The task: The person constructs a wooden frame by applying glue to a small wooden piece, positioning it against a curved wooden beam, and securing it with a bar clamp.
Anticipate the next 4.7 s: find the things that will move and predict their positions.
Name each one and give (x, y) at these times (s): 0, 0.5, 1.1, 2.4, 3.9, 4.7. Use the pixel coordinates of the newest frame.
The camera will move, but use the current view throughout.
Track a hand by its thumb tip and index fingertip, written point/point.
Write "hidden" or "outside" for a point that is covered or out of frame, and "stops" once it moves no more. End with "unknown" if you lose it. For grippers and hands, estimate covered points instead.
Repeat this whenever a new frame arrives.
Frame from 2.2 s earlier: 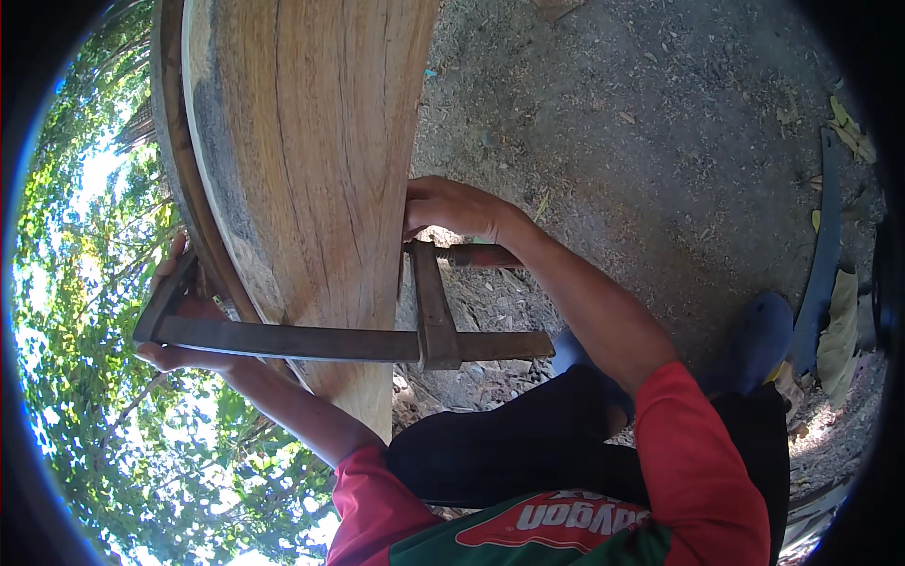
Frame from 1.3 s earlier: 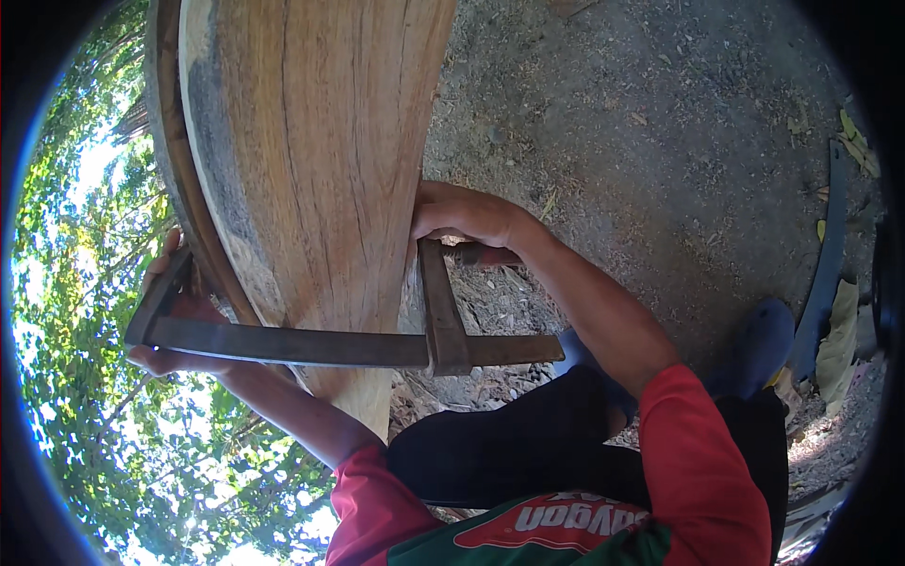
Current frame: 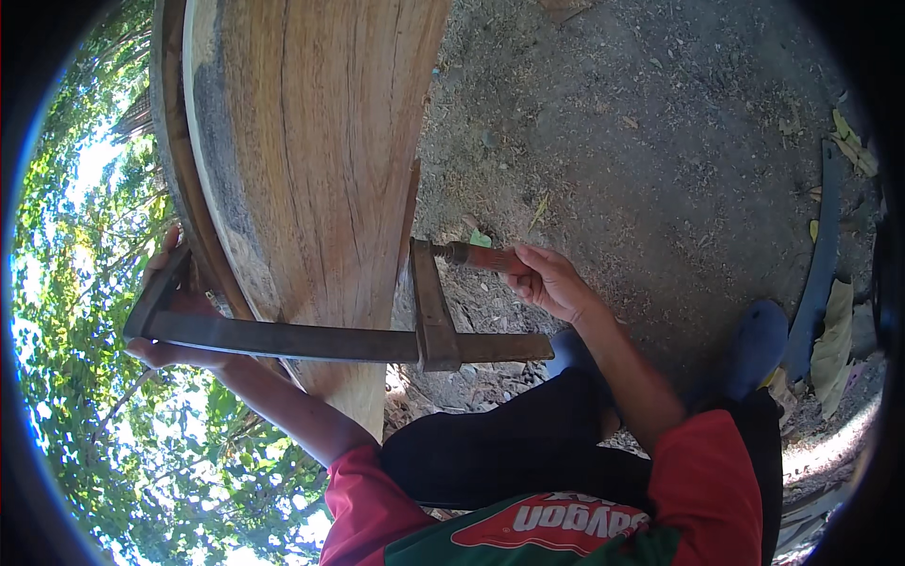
metal bar clamp with red handle: (341, 342) (340, 343) (339, 342) (338, 335) (363, 251) (359, 266)
right hand: (523, 245)/(505, 261) (528, 242)/(509, 251) (524, 261)/(508, 269) (409, 209)/(387, 190) (419, 197)/(414, 199) (428, 203)/(415, 199)

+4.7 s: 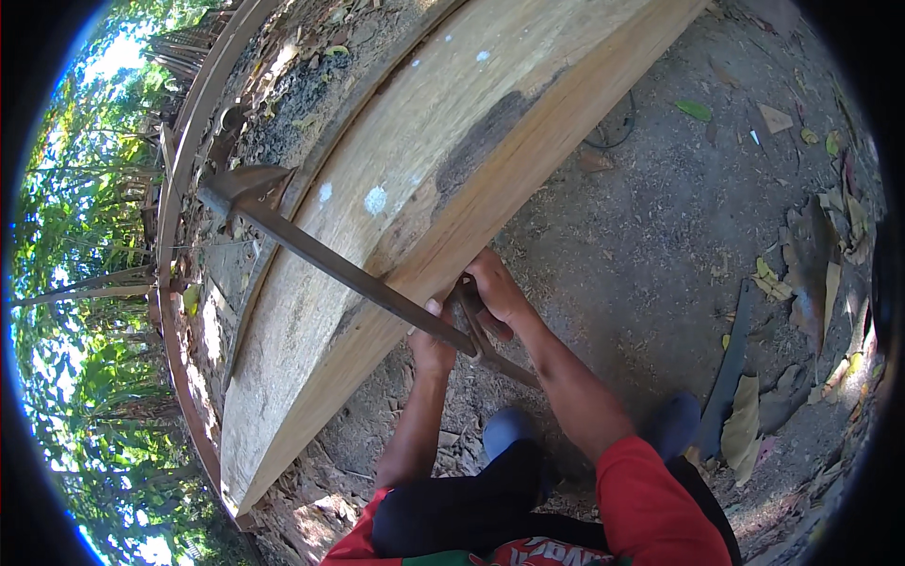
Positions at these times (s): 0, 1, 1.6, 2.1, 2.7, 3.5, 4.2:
metal bar clamp with red handle: (373, 289) (373, 294) (373, 294) (384, 277) (459, 217) (474, 207) (478, 201)
left hand: (436, 301)/(425, 276) (437, 299)/(457, 270) (443, 300)/(459, 273) (436, 302)/(444, 266) (466, 287)/(474, 277) (470, 285)/(481, 278) (472, 282)/(485, 282)
right hand: (465, 260)/(447, 255) (496, 341)/(497, 312) (524, 329)/(499, 335) (517, 330)/(500, 331) (481, 318)/(491, 310) (480, 325)/(492, 319) (483, 327)/(489, 325)

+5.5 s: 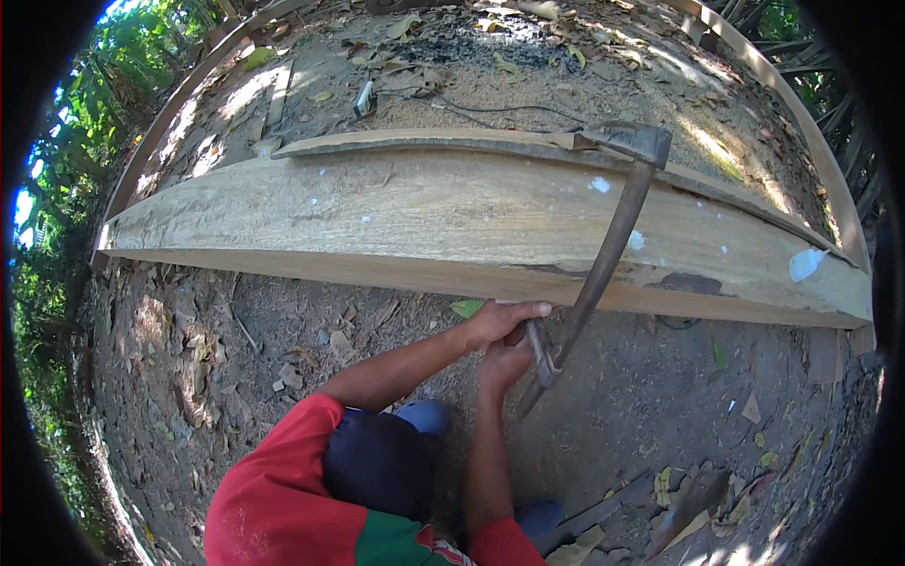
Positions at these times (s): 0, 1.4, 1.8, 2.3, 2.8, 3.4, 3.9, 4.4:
metal bar clamp with red handle: (601, 273) (590, 269) (587, 260) (576, 265) (571, 266) (598, 270) (608, 270) (587, 293)
left hand: (546, 308)/(543, 305) (544, 305)/(547, 307) (542, 308)/(543, 309) (534, 305)/(537, 309) (530, 304)/(533, 310) (544, 308)/(539, 311) (545, 301)/(543, 307) (412, 406)/(423, 392)
right hand: (501, 326)/(515, 325) (483, 336)/(483, 342) (498, 324)/(510, 318) (492, 324)/(509, 320) (487, 338)/(493, 349) (501, 327)/(513, 321) (517, 345)/(520, 343) (834, 283)/(851, 300)

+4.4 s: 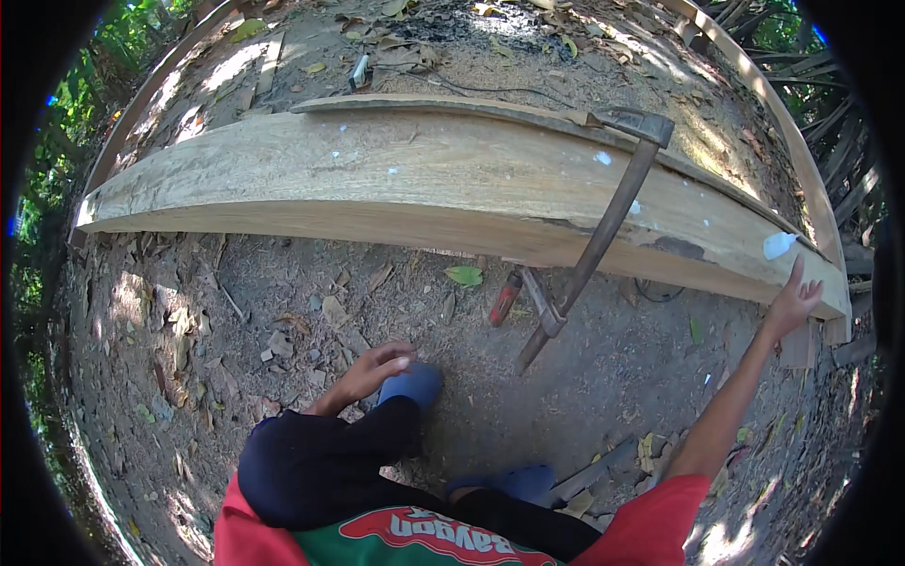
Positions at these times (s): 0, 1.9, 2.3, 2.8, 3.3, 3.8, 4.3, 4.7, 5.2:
white glue bottle: (778, 245) (627, 304) (539, 251) (548, 192) (546, 169) (549, 168) (550, 166) (557, 160) (553, 168)
left hand: (405, 364)/(413, 351) (352, 87)/(334, 86) (362, 85)/(338, 79) (370, 94)/(348, 79) (370, 93)/(347, 79) (366, 85)/(352, 80) (312, 86)/(321, 78) (318, 83)/(314, 88) (319, 83)/(309, 93)
right hand: (800, 260)/(817, 278) (620, 315)/(629, 276) (535, 269)/(550, 242) (544, 204)/(567, 187) (551, 185)/(571, 161) (551, 182)/(574, 161) (556, 180)/(579, 158) (570, 176)/(588, 156) (565, 189)/(581, 163)

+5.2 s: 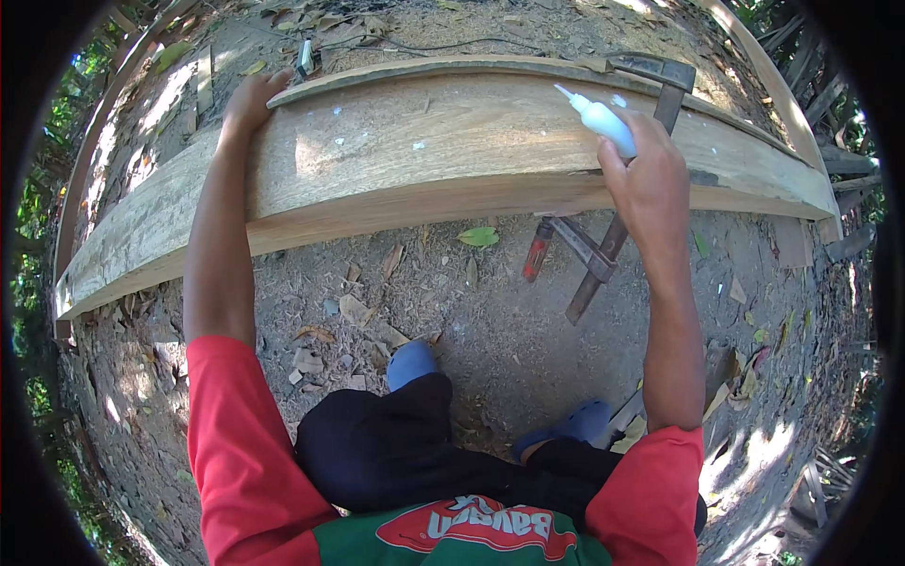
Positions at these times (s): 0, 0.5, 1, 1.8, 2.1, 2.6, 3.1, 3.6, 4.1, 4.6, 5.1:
white glue bottle: (605, 122) (742, 137) stops
left hand: (291, 73)/(279, 88) (273, 89)/(277, 80) (251, 97)/(254, 92) (198, 233)/(181, 220) (198, 398)/(183, 392) (116, 272)/(116, 263) unknown
right hand: (612, 140)/(620, 112) (728, 138)/(736, 136) (714, 151)/(738, 145) (654, 301)/(630, 286) (538, 271)/(516, 237) (376, 157)/(386, 156) (401, 159)/(431, 161) (406, 167)/(436, 168) (392, 190)/(411, 183) (452, 195)/(468, 198) (549, 474)/(560, 468)

